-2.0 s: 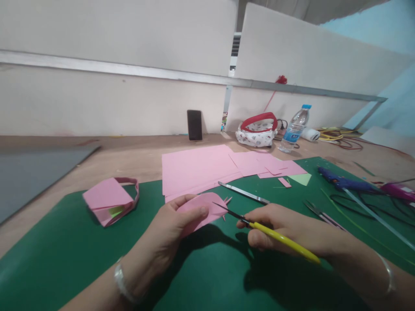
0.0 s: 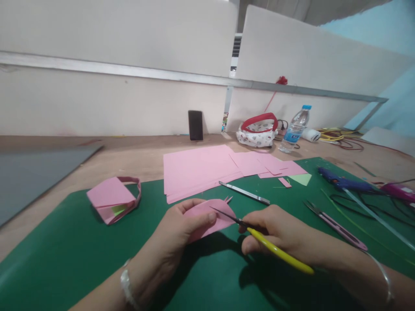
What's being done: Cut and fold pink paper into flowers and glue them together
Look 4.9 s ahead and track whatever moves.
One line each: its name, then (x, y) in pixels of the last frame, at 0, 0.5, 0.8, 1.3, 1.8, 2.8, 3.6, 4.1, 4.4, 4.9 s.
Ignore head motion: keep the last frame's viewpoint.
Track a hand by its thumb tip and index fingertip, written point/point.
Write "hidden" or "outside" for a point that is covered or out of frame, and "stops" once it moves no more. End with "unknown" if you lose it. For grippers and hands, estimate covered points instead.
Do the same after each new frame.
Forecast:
yellow and red handled scissors: (256, 234) (256, 233) (251, 235) (248, 237) (245, 241) (243, 242) (243, 242) (279, 224) (254, 225) (285, 202)
folded pink paper flower: (210, 217) (211, 216) (216, 223) (214, 224) (218, 230) (216, 231) (216, 231) (213, 222) (236, 256) (237, 213)
left hand: (218, 214)/(221, 208) (219, 216)/(223, 209) (225, 223)/(229, 211) (224, 223)/(230, 213) (228, 233)/(226, 215) (230, 235)/(226, 219) (231, 235)/(226, 217) (226, 219)/(220, 206) (241, 260)/(233, 210) (222, 209)/(230, 230)
right hand: (238, 252)/(265, 247) (237, 250)/(264, 245) (236, 251)/(253, 245) (232, 254)/(245, 246) (232, 272)/(227, 219) (224, 270)/(230, 231) (227, 269)/(228, 224) (275, 262)/(250, 226) (239, 242)/(236, 222) (258, 205)/(261, 189)

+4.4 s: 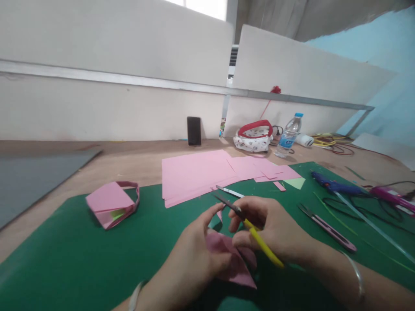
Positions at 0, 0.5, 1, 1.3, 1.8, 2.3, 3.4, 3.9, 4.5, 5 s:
yellow and red handled scissors: (248, 226) (276, 204) (265, 204) (254, 213) (251, 213) (256, 206) (248, 216) (252, 208) stops
folded pink paper flower: (231, 257) (233, 215) (217, 210) (220, 214) (223, 220) (220, 214) (216, 217) (216, 213) (215, 214) (207, 211)
left hand: (237, 262)/(230, 213) (219, 213)/(227, 233) (238, 231)/(232, 235) (237, 227)/(231, 238) (230, 221)/(231, 242) (225, 216)/(232, 229) (236, 231)/(235, 243) (225, 220)/(226, 232) (231, 224)/(230, 237) (224, 222)/(227, 233)
right hand: (235, 243)/(232, 224) (252, 207)/(254, 192) (241, 209)/(243, 193) (236, 226)/(236, 207) (234, 226)/(234, 205) (236, 213)/(237, 202) (238, 224)/(234, 212) (235, 226)/(233, 202) (234, 228)/(232, 206) (236, 223)/(232, 203)

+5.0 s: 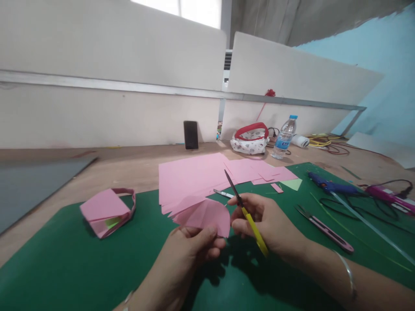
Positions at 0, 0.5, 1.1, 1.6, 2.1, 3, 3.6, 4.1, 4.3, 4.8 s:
yellow and red handled scissors: (246, 213) (246, 221) (242, 242) stops
folded pink paper flower: (203, 216) (193, 212) (185, 208) (183, 210) (186, 209) (186, 210) (187, 210) (186, 211) (193, 214) (195, 215)
left hand: (221, 227)/(223, 238) (213, 221)/(214, 228) (206, 215)/(208, 214) (211, 214)/(212, 214) (213, 214)/(213, 215) (213, 217)/(212, 215) (214, 218)/(214, 216) (204, 208)/(210, 216) (208, 212)/(215, 220) (210, 213)/(217, 222)
right hand: (232, 228)/(229, 207) (227, 238)/(227, 216) (226, 257)/(224, 250) (226, 254)/(220, 246) (223, 257)/(221, 248) (223, 254)/(225, 246) (222, 250)/(229, 251) (223, 252)/(228, 251) (221, 255)/(231, 254) (222, 253)/(234, 258)

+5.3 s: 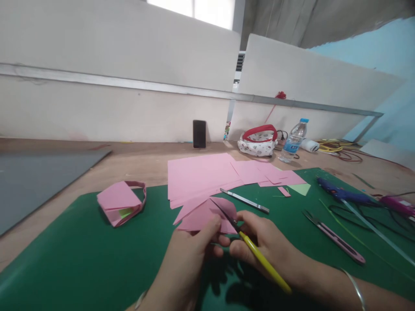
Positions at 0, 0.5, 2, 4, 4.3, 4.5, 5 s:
yellow and red handled scissors: (246, 240) (249, 242) (252, 242) (264, 191) (272, 194) (277, 194) (277, 194)
folded pink paper flower: (207, 215) (210, 218) (213, 224) hidden (178, 193) (181, 195) (200, 205)
left hand: (222, 214)/(228, 229) (228, 220)/(231, 250) (234, 227)/(233, 252) unknown
right hand: (227, 250)/(232, 237) (234, 249)/(223, 247) (235, 255)/(223, 221) (263, 198)/(260, 186) (272, 196)/(268, 195) (225, 222)/(217, 224) (313, 278)/(309, 272)

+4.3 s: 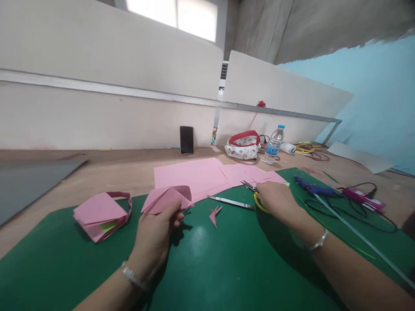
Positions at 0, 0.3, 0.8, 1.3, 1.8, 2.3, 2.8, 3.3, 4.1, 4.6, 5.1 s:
folded pink paper flower: (167, 200) (171, 201) (191, 209) (213, 228) (210, 230) (210, 222) (209, 216) (208, 220) (213, 225) (200, 224) (201, 226)
left hand: (183, 200)/(182, 211) (187, 202)/(186, 216) (206, 213)/(203, 227) (227, 238)/(224, 247) (224, 237)/(220, 239) (222, 228)/(221, 245) (214, 220)/(212, 227) (216, 220)/(220, 235) (218, 218)/(216, 227) (211, 223)/(201, 235) (215, 225)/(213, 228)
right hand: (257, 196)/(254, 195) (215, 225)/(208, 227) (289, 260)/(286, 255) (221, 220)/(223, 216) (217, 228)/(211, 224) (220, 219)/(216, 224) (222, 217)/(220, 217) (219, 223)/(217, 227) (214, 233)/(214, 222) (215, 231)/(212, 231) (218, 234)/(213, 239)

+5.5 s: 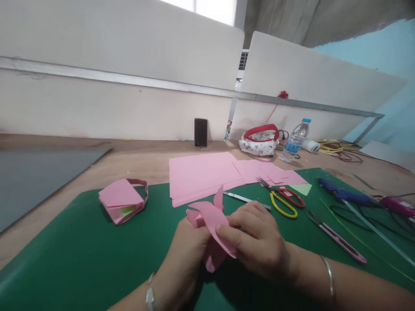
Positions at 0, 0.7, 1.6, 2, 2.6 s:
folded pink paper flower: (213, 226) (212, 225) (218, 216) (223, 214) (221, 228)
left hand: (226, 228)/(224, 227) (221, 227)/(222, 227) (237, 237)/(236, 225) (226, 214)/(221, 199) (223, 217)/(216, 202)
right hand: (228, 235)/(220, 237) (233, 232)/(231, 245) (231, 229)/(228, 231) (237, 207)/(238, 207) (237, 223)/(239, 226)

